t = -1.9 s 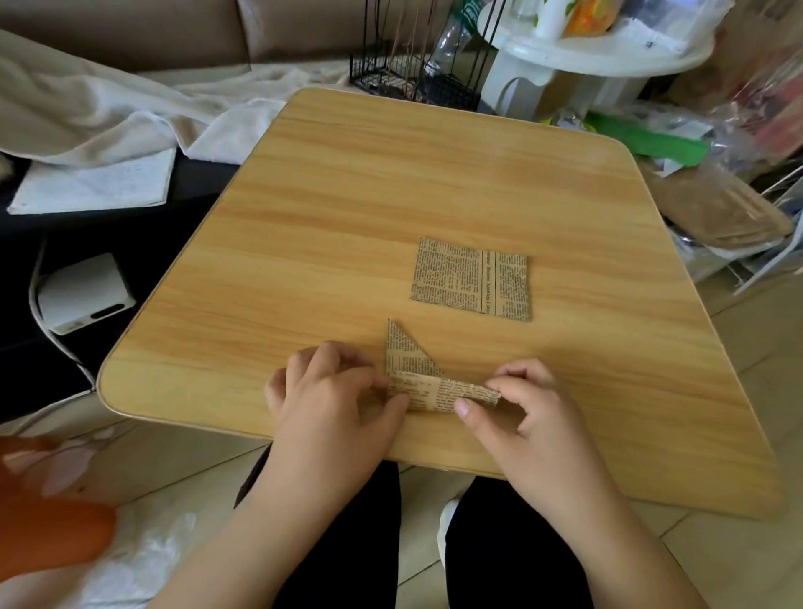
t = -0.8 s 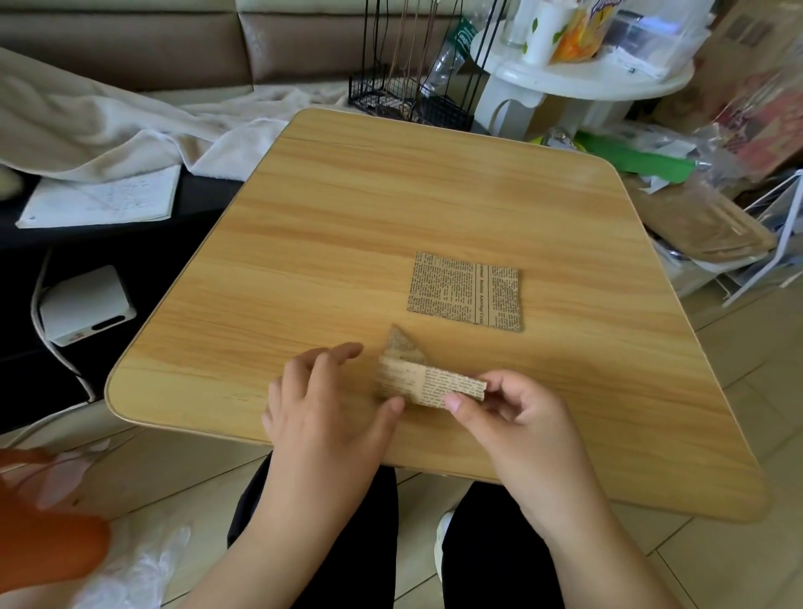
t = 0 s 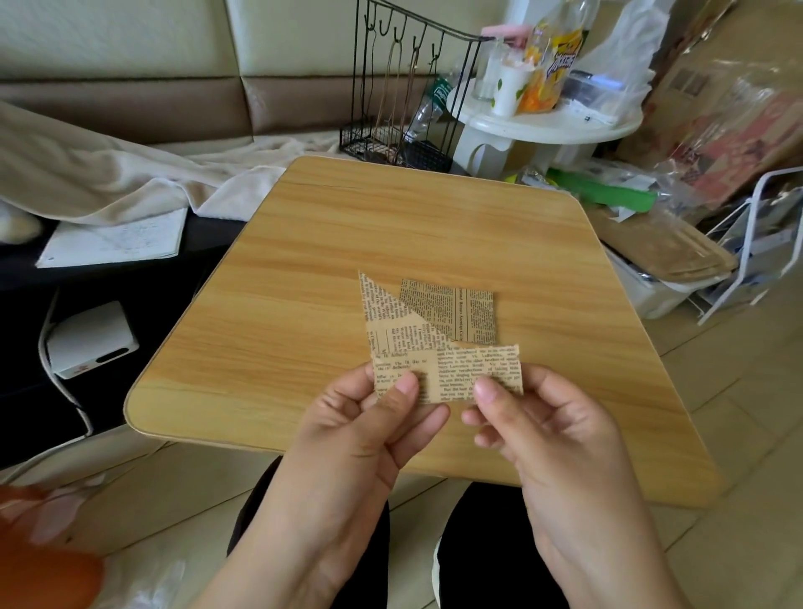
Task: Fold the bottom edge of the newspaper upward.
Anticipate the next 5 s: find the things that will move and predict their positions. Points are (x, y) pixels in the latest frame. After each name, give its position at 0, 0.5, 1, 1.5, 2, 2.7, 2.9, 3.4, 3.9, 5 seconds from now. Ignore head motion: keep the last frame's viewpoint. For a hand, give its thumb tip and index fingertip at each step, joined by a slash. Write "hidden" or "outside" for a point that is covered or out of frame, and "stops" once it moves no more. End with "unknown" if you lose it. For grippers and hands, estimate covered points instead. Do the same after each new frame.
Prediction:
folded newspaper piece: (424, 355) (429, 367) (422, 371) (416, 359) (420, 362) (410, 366) (405, 365) (405, 401) (403, 403) (392, 403)
left hand: (419, 388)/(439, 363) (455, 418)/(464, 386) (443, 415)/(460, 387) (438, 396)/(444, 376) (415, 393)/(435, 368) (406, 402)/(422, 374) (405, 403)/(413, 373) (394, 416)/(404, 410) (392, 420)/(399, 408) (384, 425)/(378, 422)
right hand: (477, 391)/(464, 373) (490, 382)/(482, 393) (499, 392)/(488, 388) (502, 379)/(484, 398) (475, 387)/(470, 409) (450, 374)/(459, 395) (444, 370)/(454, 389) (414, 392)/(421, 406) (422, 403)/(431, 397) (404, 422)/(423, 424)

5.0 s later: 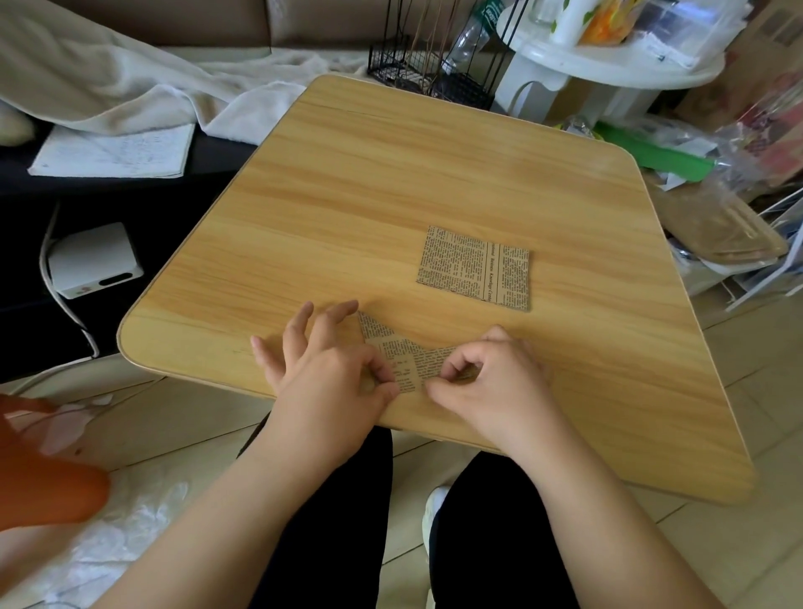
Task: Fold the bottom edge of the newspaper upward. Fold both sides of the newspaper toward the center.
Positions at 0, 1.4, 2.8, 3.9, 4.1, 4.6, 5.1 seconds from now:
folded newspaper piece: (409, 360) (403, 366) (417, 365) (509, 292) (512, 283) (516, 250) (486, 288)
left hand: (398, 383)/(392, 379) (369, 390)/(383, 384) (386, 382)/(371, 371) (532, 435)/(517, 384) (537, 416)/(504, 369) (526, 371)/(496, 313) (526, 358)/(479, 243)
right hand: (419, 382)/(441, 387) (401, 385)/(434, 386) (425, 404)/(445, 379) (549, 427)/(535, 403) (545, 414)/(557, 400) (538, 338)/(558, 328) (560, 367)/(566, 372)

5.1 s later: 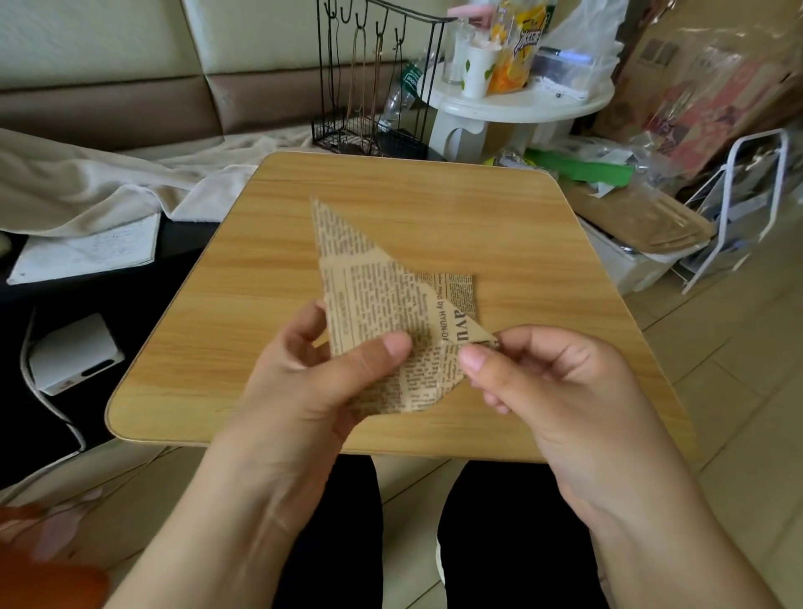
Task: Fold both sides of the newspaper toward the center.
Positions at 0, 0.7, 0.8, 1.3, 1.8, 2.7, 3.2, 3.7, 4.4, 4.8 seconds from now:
folded newspaper piece: (389, 316) (374, 330) (373, 332) (378, 350) (377, 351) (370, 351) (369, 348) (367, 350) (385, 360) (383, 356)
left hand: (419, 362)/(391, 283) (449, 373)/(447, 333) (449, 375)/(445, 332) (450, 398)/(448, 347) (453, 402)/(448, 339) (436, 397)/(442, 350) (430, 392)/(439, 348) (428, 396)/(423, 349) (409, 405)/(399, 354) (387, 397)/(384, 326)
right hand: (440, 364)/(458, 368) (443, 374)/(446, 392) (435, 379)/(449, 394) (438, 402)/(458, 412) (470, 377)/(454, 383) (429, 386)/(446, 398) (435, 376)/(441, 400) (430, 375)/(444, 394) (405, 402)/(419, 429) (407, 395)/(408, 386)

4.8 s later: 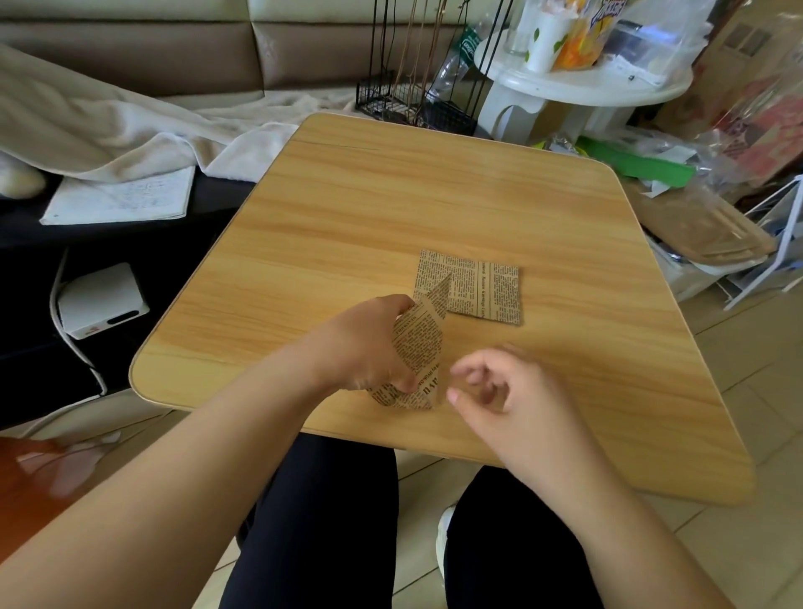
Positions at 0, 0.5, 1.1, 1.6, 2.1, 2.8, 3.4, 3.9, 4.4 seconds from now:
folded newspaper piece: (419, 345) (417, 339) (407, 349) (407, 346) (406, 349) (404, 345) (404, 345) (405, 399) (444, 391)
left hand: (421, 390)/(422, 313) (409, 364)/(421, 276) (392, 373)/(385, 379) (390, 375)/(385, 380) (380, 373)/(374, 371) (376, 372)/(372, 370) (377, 377)/(372, 371) (358, 393)/(398, 378) (420, 443)/(430, 411)
right hand: (444, 392)/(446, 382) (432, 409)/(415, 391) (431, 400)/(426, 409) (407, 387)/(416, 395) (414, 389)/(424, 397) (411, 385)/(424, 398) (427, 392)/(432, 382) (426, 464)/(426, 419) (464, 405)/(475, 417)

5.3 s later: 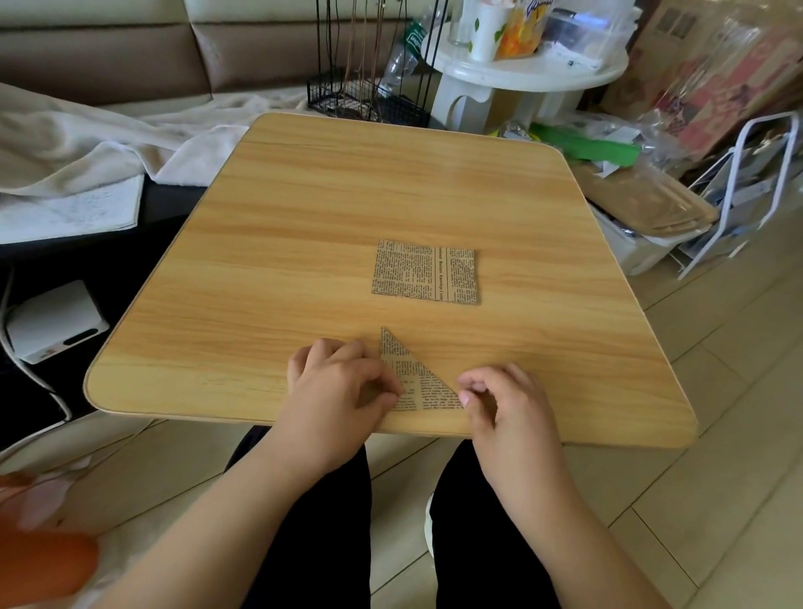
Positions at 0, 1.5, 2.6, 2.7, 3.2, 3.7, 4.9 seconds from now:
folded newspaper piece: (412, 379) (413, 377) (401, 350) (399, 351) (392, 361) (394, 362) (395, 343)
left hand: (397, 391)/(403, 388) (423, 405)/(433, 392) (398, 362)/(402, 359) (398, 359)/(398, 358) (347, 360)/(342, 362) (348, 361)/(320, 353) (364, 373)/(375, 349)
right hand: (469, 397)/(458, 388) (436, 408)/(430, 384) (403, 378)/(416, 382) (401, 375)/(421, 381) (434, 379)/(450, 384) (470, 363)/(481, 369) (403, 377)/(426, 355)

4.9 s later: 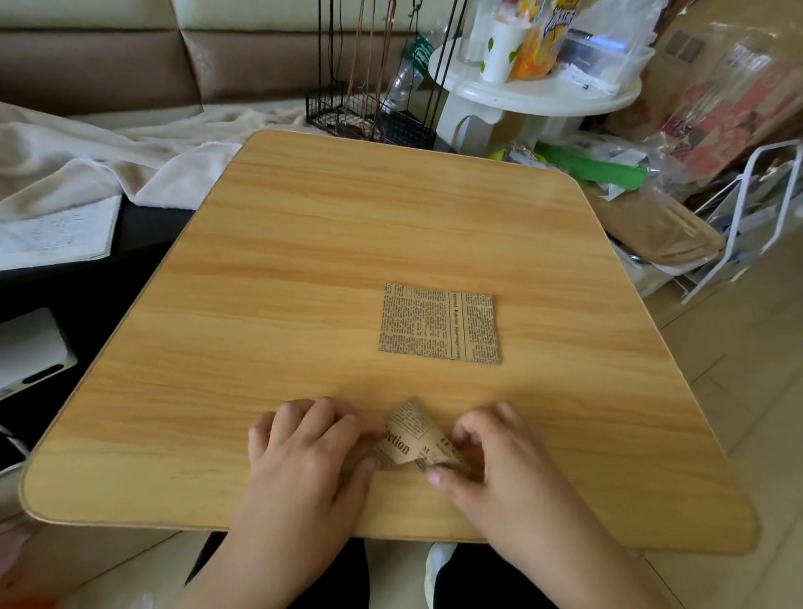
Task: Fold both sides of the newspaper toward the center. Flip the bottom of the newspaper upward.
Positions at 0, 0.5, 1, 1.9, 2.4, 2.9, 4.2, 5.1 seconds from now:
folded newspaper piece: (414, 439) (408, 410) (427, 254) (434, 257) stops
rectangular newspaper sheet: (439, 324) (439, 324) (439, 324) (449, 334) (484, 343) (499, 439) (509, 457) (537, 573)
left hand: (372, 462)/(385, 427) (385, 398)/(374, 400) (399, 344)/(403, 329) (420, 361)/(410, 357) (416, 345)/(375, 284) (430, 427)/(437, 414) (433, 533)/(350, 362) outside/(470, 479)
right hand: (418, 463)/(445, 435) (440, 432)/(440, 407) (463, 261)/(456, 264) (485, 298)/(481, 303) (527, 288)/(518, 300) (610, 412)/(571, 364) (612, 546)/(604, 550) (638, 571)/(601, 511)

